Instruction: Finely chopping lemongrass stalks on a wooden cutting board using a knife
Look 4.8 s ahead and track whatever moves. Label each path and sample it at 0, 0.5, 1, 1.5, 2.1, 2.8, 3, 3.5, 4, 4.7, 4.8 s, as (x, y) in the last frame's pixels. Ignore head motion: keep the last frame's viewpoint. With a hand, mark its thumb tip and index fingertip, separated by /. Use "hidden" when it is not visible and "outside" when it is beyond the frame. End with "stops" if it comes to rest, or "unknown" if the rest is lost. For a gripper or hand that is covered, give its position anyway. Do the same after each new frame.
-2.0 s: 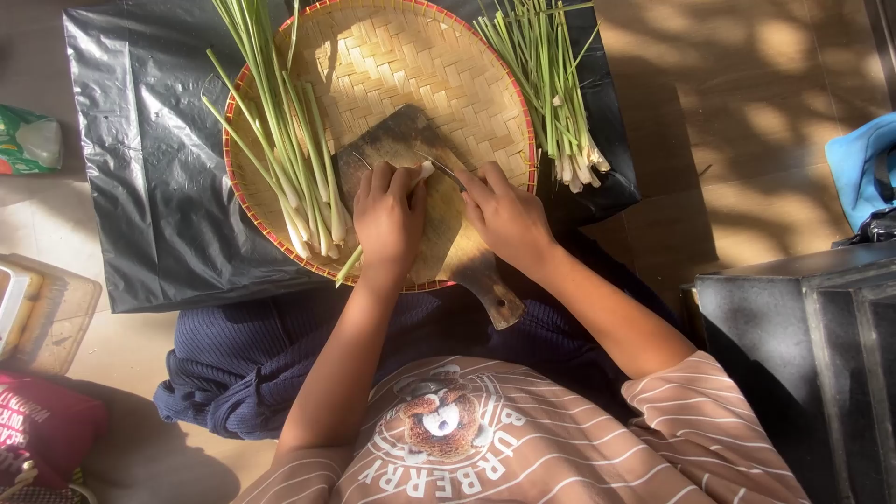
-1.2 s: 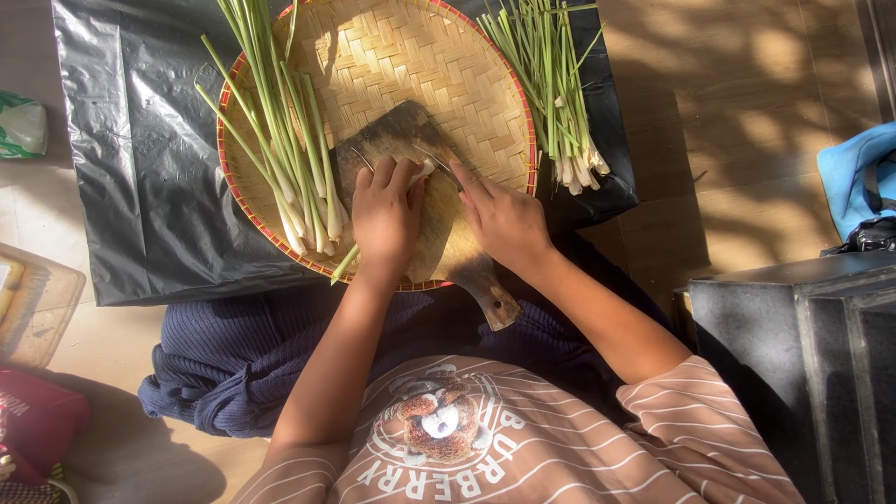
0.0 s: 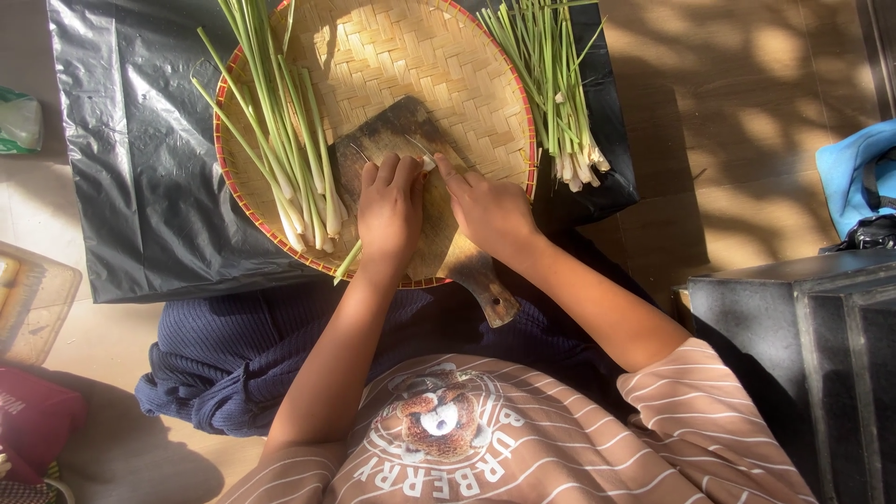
small dark-handled knife: (428, 153) (430, 156) (432, 156) (461, 158) (447, 164) (435, 157) (428, 152) (437, 161) (453, 169) (459, 165) (455, 173)
right hand: (457, 194)/(440, 155) (459, 197)/(443, 159) (461, 197)/(445, 160) (485, 193)/(481, 168) (471, 197)/(456, 167) (469, 204)/(445, 158) (459, 196)/(441, 153) (470, 204)/(452, 165) (481, 201)/(462, 161) (482, 192)/(489, 180) (474, 197)/(485, 191)

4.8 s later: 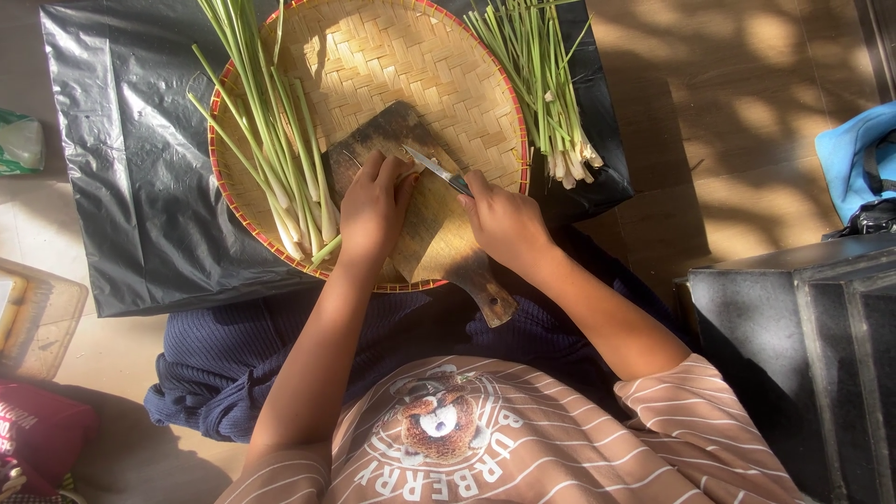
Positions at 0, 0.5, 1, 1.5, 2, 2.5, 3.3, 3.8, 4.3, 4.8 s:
small dark-handled knife: (444, 174) (441, 173) (440, 174) (435, 171) (437, 175) (452, 187) (449, 182) (450, 182) (452, 184) (460, 193)
right hand: (463, 197)/(474, 191) (462, 193)/(477, 198) (460, 196)/(476, 200) (455, 192)/(473, 199) (456, 196)/(475, 201) (472, 210)/(492, 215) (466, 203)/(483, 210) (468, 204)/(486, 206) (469, 204)/(488, 211) (481, 223)/(500, 229)

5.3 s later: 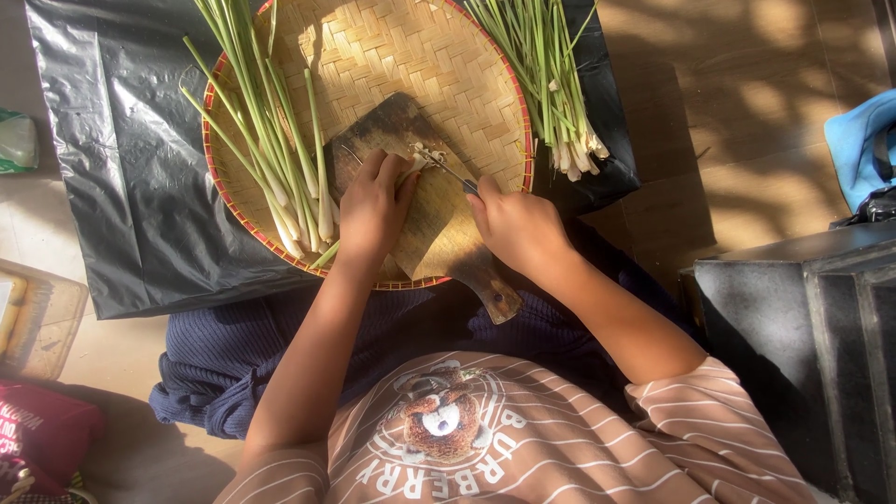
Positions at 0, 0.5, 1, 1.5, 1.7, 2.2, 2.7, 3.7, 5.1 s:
small dark-handled knife: (456, 178) (450, 178) (438, 171) (453, 172) (445, 177) stops
right hand: (474, 198)/(493, 203) (467, 199)/(487, 203) (455, 188)/(473, 191) (472, 193)/(488, 197) (463, 195)/(480, 198) (472, 195)/(490, 198) (470, 195)/(490, 199) (476, 201)/(494, 206) (469, 200)/(486, 203)

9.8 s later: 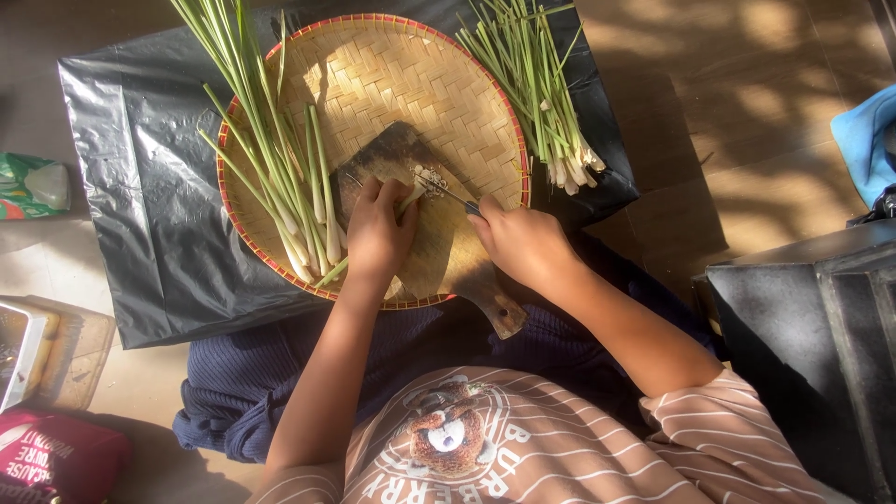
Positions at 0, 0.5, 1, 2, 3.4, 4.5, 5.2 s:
single lemongrass stalk: (409, 200) (412, 201) (415, 206) (415, 193) (416, 191) (415, 188) (417, 183)
right hand: (477, 221)/(496, 220) (461, 214)/(479, 218) (468, 221)/(487, 227) (465, 215)/(481, 221) (459, 213)/(475, 218) (472, 217)/(487, 223) (475, 230)/(494, 238)

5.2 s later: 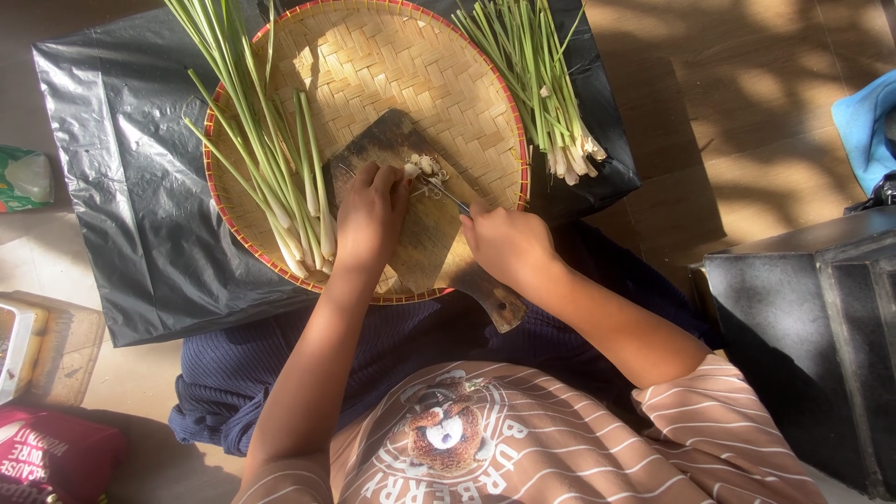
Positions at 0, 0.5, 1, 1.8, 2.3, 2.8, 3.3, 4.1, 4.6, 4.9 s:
small dark-handled knife: (452, 199) (447, 188) (439, 184) (447, 181) (442, 184) (437, 186) (440, 190) (438, 187) (439, 191) (429, 184)
single lemongrass stalk: (409, 172) (403, 182) stops
right hand: (469, 220)/(488, 228) (463, 206)/(470, 190) (459, 205)/(445, 178) (468, 204)/(464, 186) (456, 201)/(453, 178) (453, 204)/(444, 179) (456, 209)/(446, 181) (461, 208)/(445, 179) (460, 209)/(446, 184) (454, 209)/(438, 181)

